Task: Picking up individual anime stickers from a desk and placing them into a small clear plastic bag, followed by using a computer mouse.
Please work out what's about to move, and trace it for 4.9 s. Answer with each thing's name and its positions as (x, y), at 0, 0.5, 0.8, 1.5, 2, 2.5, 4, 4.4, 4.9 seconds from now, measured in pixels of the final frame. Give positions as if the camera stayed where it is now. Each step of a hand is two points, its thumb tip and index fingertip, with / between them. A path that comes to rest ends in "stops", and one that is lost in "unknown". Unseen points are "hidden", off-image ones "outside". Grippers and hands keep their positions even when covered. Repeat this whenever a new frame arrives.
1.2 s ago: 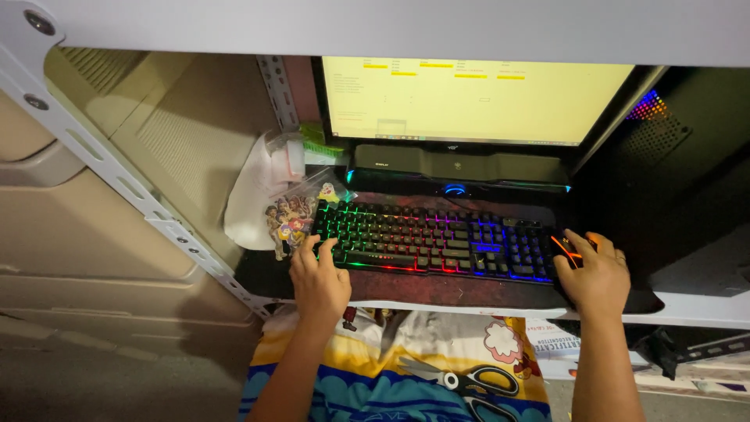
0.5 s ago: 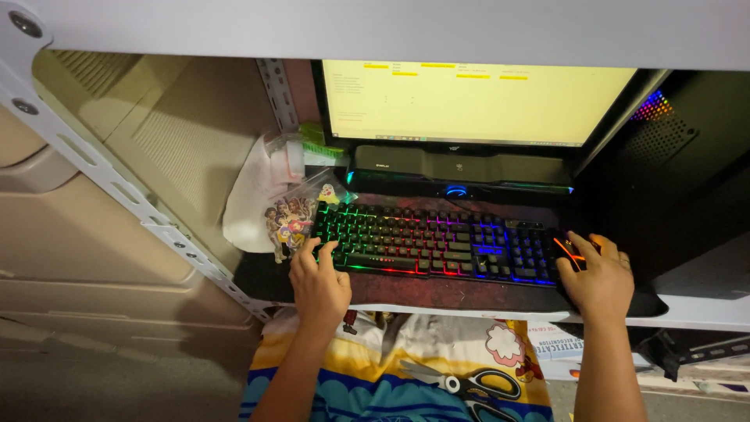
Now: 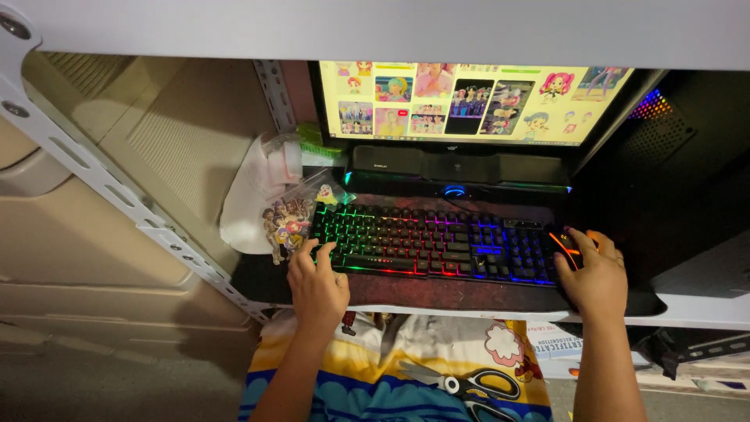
right hand: (560, 258)/(572, 228) (565, 258)/(581, 231) (566, 256)/(582, 226) (565, 257)/(587, 237) (566, 257)/(586, 235) stops

